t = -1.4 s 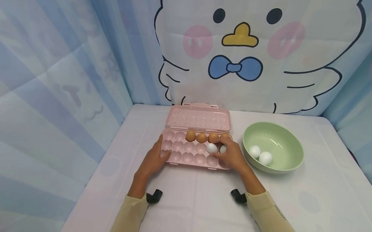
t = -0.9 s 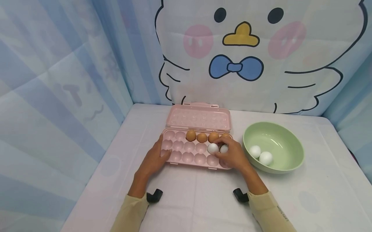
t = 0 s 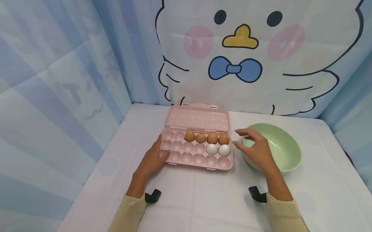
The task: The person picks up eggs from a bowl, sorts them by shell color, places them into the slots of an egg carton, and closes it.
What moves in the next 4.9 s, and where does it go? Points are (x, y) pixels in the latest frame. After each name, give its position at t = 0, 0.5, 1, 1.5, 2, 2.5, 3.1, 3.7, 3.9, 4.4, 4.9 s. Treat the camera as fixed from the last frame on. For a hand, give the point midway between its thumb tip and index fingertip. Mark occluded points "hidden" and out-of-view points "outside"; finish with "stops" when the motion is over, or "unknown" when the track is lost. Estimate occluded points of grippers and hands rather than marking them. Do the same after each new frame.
white egg: (253, 152) (253, 152) (253, 152) (253, 152) (256, 138) (231, 135) (205, 139) (201, 145) stops
right hand: (235, 137) (257, 147) (253, 151) (253, 153) (256, 139) (233, 135) (206, 140) (200, 146) stops

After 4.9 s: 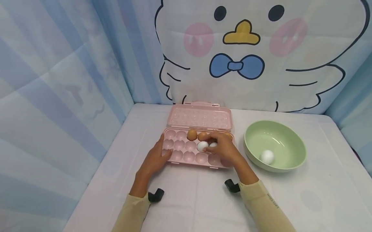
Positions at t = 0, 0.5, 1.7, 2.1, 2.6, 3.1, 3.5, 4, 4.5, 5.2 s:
white egg: (267, 157) hidden (265, 156) (263, 155) (259, 154) (260, 151) (259, 143) (241, 135) (211, 137) (195, 139)
right hand: (204, 144) (233, 134) (267, 152) (265, 156) (260, 155) (259, 152) (254, 144) (238, 135) (210, 137) (193, 140)

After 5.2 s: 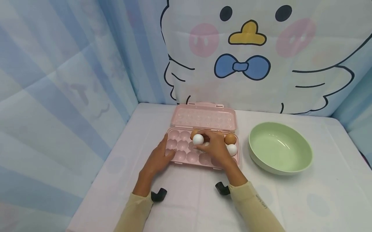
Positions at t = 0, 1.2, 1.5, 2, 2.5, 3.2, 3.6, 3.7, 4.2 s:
right hand: (197, 140) (195, 144) (195, 145) (195, 145) (210, 131) (234, 115) stops

